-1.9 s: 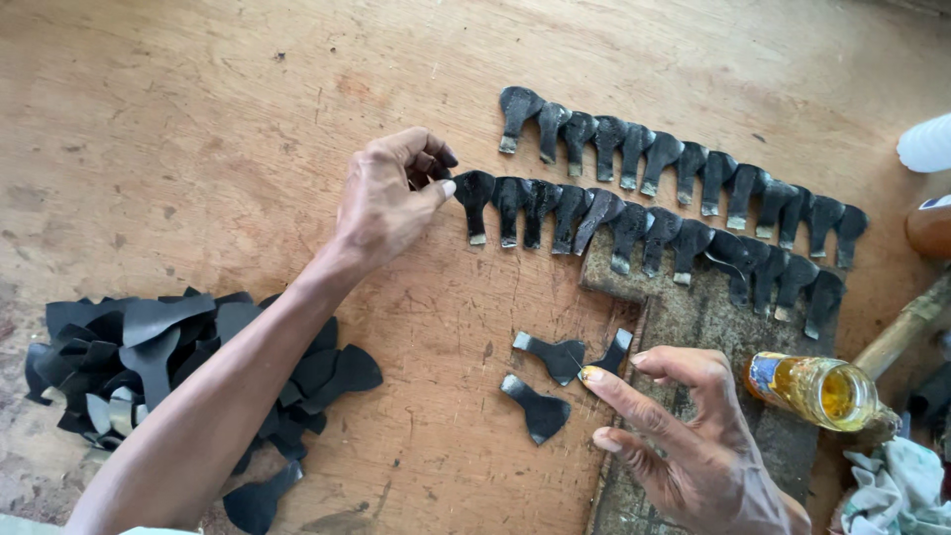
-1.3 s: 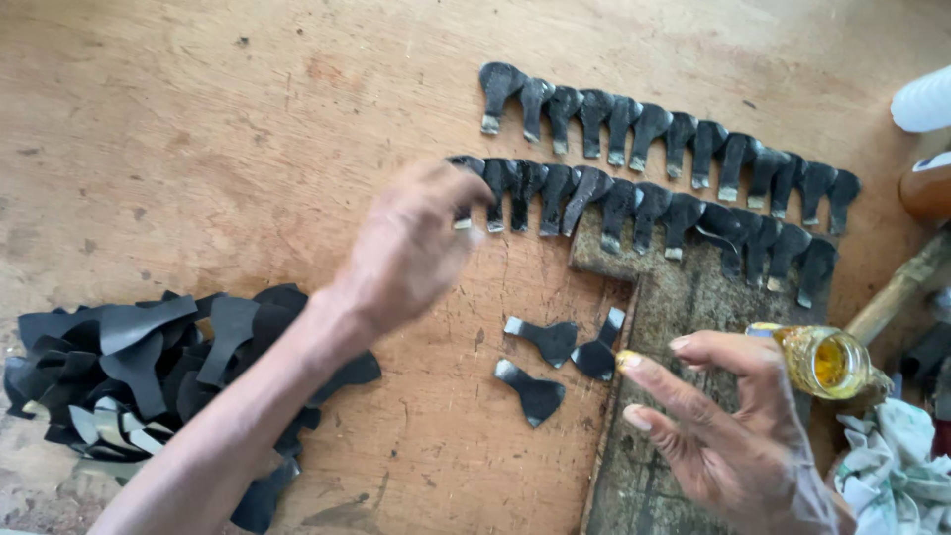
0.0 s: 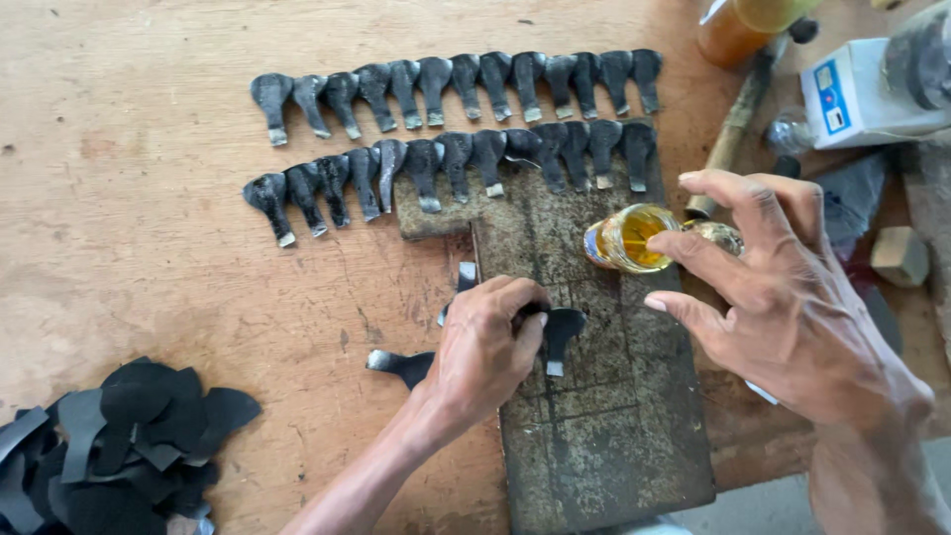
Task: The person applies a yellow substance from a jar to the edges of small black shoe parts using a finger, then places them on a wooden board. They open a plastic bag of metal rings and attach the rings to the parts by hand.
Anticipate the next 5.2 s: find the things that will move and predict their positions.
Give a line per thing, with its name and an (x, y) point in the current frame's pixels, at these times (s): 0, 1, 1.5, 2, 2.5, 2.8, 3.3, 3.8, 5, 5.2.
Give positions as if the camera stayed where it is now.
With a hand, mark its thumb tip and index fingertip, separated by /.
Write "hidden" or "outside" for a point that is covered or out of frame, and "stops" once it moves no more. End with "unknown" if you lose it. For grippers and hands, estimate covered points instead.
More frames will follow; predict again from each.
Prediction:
black leather shoe part: (560, 333) (555, 336) (558, 335) (559, 334) (555, 334) (557, 335) (559, 335) (560, 334) (519, 232) (519, 232)
left hand: (540, 314)/(541, 302) (536, 323)/(544, 299) (533, 317)/(545, 305) (536, 316)/(531, 285) (534, 314)/(528, 283) (539, 316)/(530, 282) (537, 318)/(533, 283) (535, 318)/(533, 285) (453, 281)/(437, 270) (463, 341)/(438, 305)
right hand: (662, 323)/(672, 253) (580, 395)/(561, 329) (614, 400)/(560, 364) (621, 399)/(562, 374) (602, 368)/(570, 327) (594, 387)/(567, 331) (605, 419)/(570, 369) (593, 409)/(561, 361) (593, 411)/(582, 363) (651, 362)/(660, 283)

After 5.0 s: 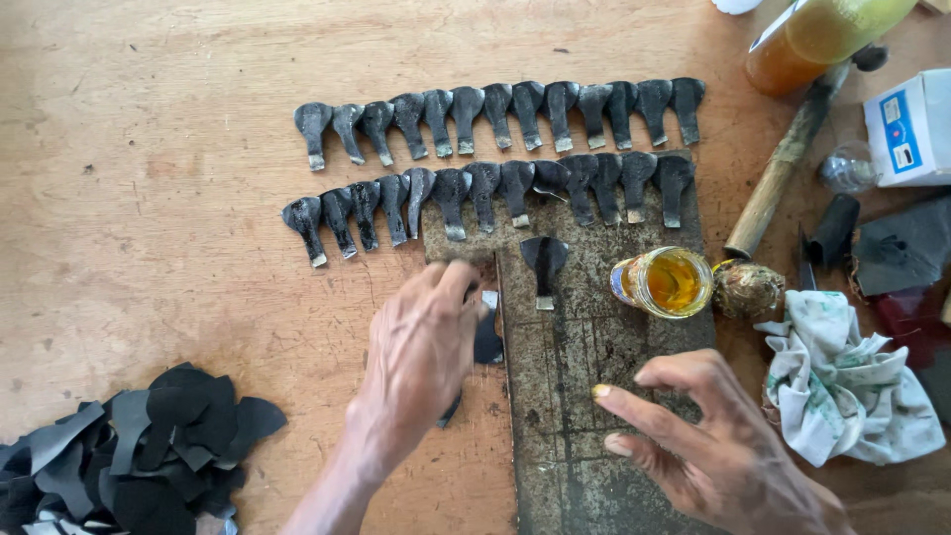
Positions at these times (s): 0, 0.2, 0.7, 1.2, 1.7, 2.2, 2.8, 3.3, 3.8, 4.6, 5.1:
black leather shoe part: (487, 336) (487, 336) (504, 369) (566, 379) (568, 378) (572, 379) (579, 374) stops
left hand: (478, 304)/(463, 293) (485, 364)/(463, 327) (488, 377)/(506, 351) (554, 360)/(592, 332) (550, 356)/(573, 332) (548, 359)/(557, 338) (553, 352)/(565, 337) (559, 350)/(558, 324) (559, 354)/(552, 313) (556, 354)/(549, 313) (556, 354)/(557, 322)
right hand: (614, 452)/(604, 401) (680, 408)/(693, 325) (654, 336)/(662, 288) (691, 357)/(708, 291) (689, 452)/(717, 387) (594, 430)/(574, 357) (616, 460)/(581, 416) (623, 456)/(591, 408) (613, 413)/(589, 362) (610, 423)/(586, 365) (623, 466)/(585, 417)

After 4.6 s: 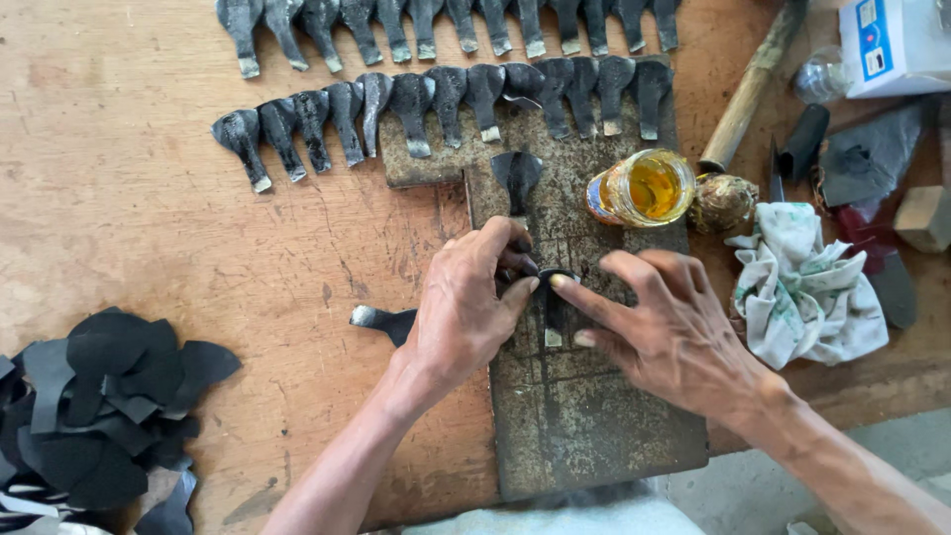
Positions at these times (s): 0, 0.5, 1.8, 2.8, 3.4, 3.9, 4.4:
black leather shoe part: (554, 303) (555, 297) (490, 182) stops
black leather shoe part: (391, 322) (391, 322) (391, 322) (545, 338) (567, 303) stops
left hand: (529, 283)/(522, 240) (530, 283)/(530, 249) (463, 169)/(455, 144) (516, 342)/(532, 331) (535, 288)/(545, 261) (543, 278)/(542, 245) (545, 274)/(541, 250)
right hand: (583, 348)/(560, 291) (595, 389)/(559, 344) (576, 372)/(563, 313) (639, 279)/(644, 201) (664, 289)/(674, 224) (605, 379)/(600, 309) (592, 370)/(566, 321)

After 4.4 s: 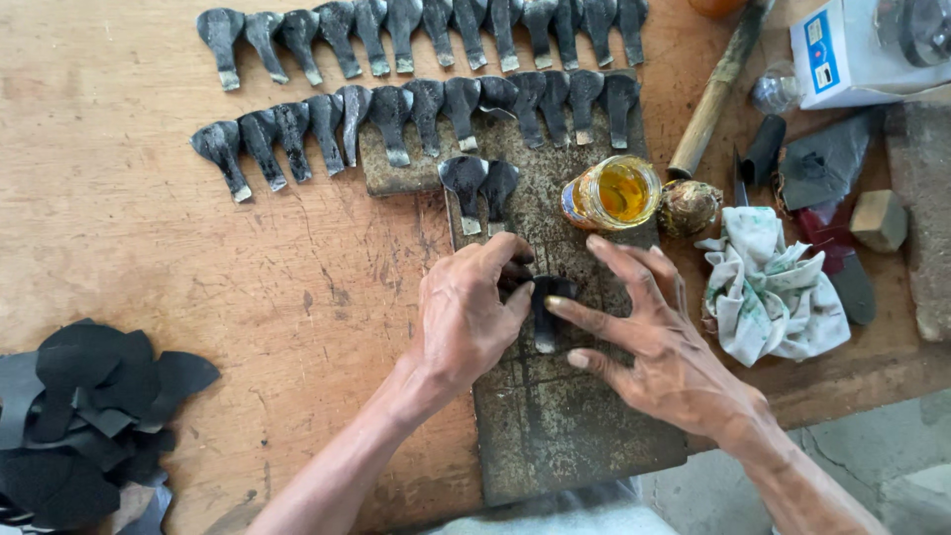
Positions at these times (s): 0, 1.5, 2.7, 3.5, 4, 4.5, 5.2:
black leather shoe part: (547, 306) (550, 306) (549, 304) (548, 306) (548, 305) (548, 304) (423, 204)
left hand: (525, 280)/(520, 257) (524, 282)/(518, 263) (529, 285)/(520, 261) (528, 289)/(519, 264) (526, 292)/(520, 263) (526, 288)/(519, 264) (403, 203)/(400, 173)
right hand: (573, 373)/(546, 325) (677, 351)/(724, 283) (592, 396)/(555, 353) (572, 360)/(549, 304) (563, 367)/(540, 307) (574, 409)/(549, 356) (518, 370)/(507, 319)

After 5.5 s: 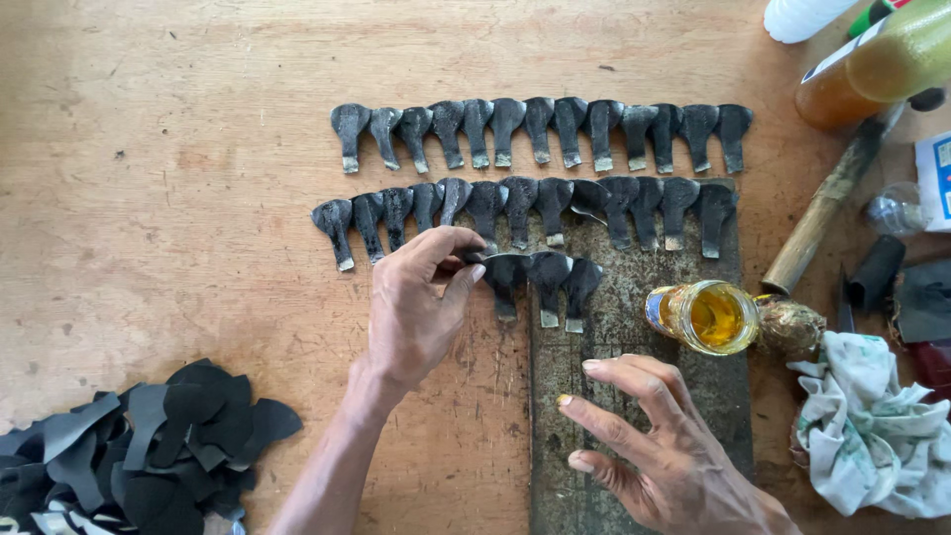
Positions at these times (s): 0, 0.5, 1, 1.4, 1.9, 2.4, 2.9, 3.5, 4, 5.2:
small glass jar of yellow glue: (701, 317) (701, 317) (701, 317) (690, 322) (686, 382) (660, 400) (631, 380) (605, 415) (607, 405) (588, 424)
glue-crusted jar lid: (788, 330) (788, 330) (788, 330) (771, 321) (758, 359) (728, 375) (678, 354) (618, 384) (616, 355) (617, 400)
left hand: (479, 269)/(482, 243) (486, 263)/(488, 237) (544, 302)/(516, 245) (674, 349)/(679, 266) (695, 430)/(690, 327) (672, 448)/(677, 367) (666, 423)/(638, 339) (628, 448)/(637, 351) (632, 426)/(641, 324) (579, 452)/(594, 374)
right hand: (572, 465)/(566, 408) (573, 467)/(567, 409) (629, 480)/(648, 411) (747, 340)/(800, 272) (787, 387)/(820, 267) (748, 404)/(731, 270) (666, 328)/(674, 254) (613, 448)/(625, 334) (630, 417)/(631, 332) (680, 411)/(667, 424)

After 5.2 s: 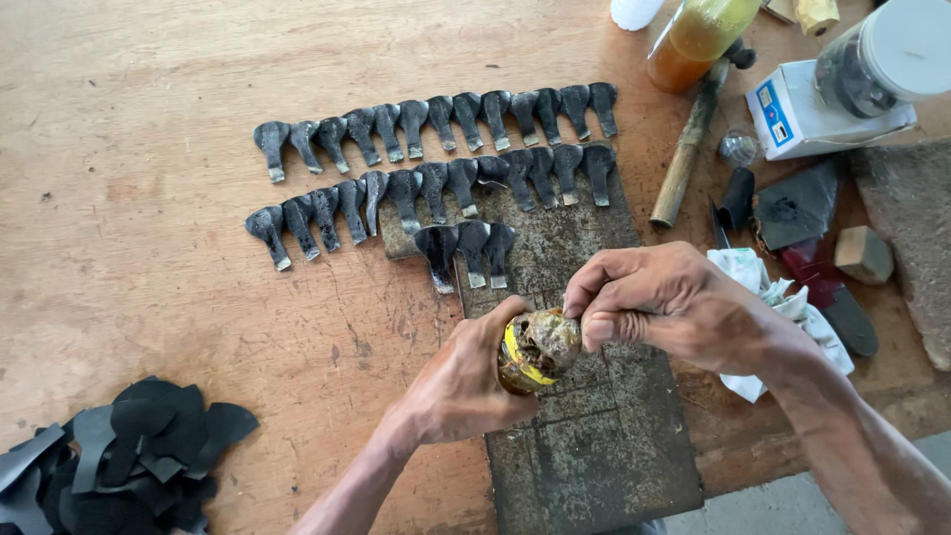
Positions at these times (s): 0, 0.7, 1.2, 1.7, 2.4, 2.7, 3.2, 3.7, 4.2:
small glass jar of yellow glue: (522, 361) (525, 326) (499, 363) (535, 413) (574, 422) (652, 369) (654, 290) (643, 295) (619, 278)
glue-crusted jar lid: (547, 340) (541, 297) (492, 301) (515, 342) (586, 414) (676, 352) (667, 277) (655, 286) (629, 269)
left hand: (529, 403)/(532, 332) (510, 353)/(503, 317) (499, 398)/(536, 310) (531, 440)/(582, 354) (566, 485)/(619, 418) (685, 419)/(702, 324) (677, 303)/(678, 238) (671, 316)/(667, 247) (642, 293)/(631, 235)
right hand: (597, 335)/(591, 351) (576, 330)/(566, 317) (625, 390)/(621, 352) (570, 404)/(570, 358) (601, 454)/(618, 403) (863, 500)/(884, 411) (697, 348)/(737, 292) (762, 325)/(782, 338) (748, 340)/(756, 337)

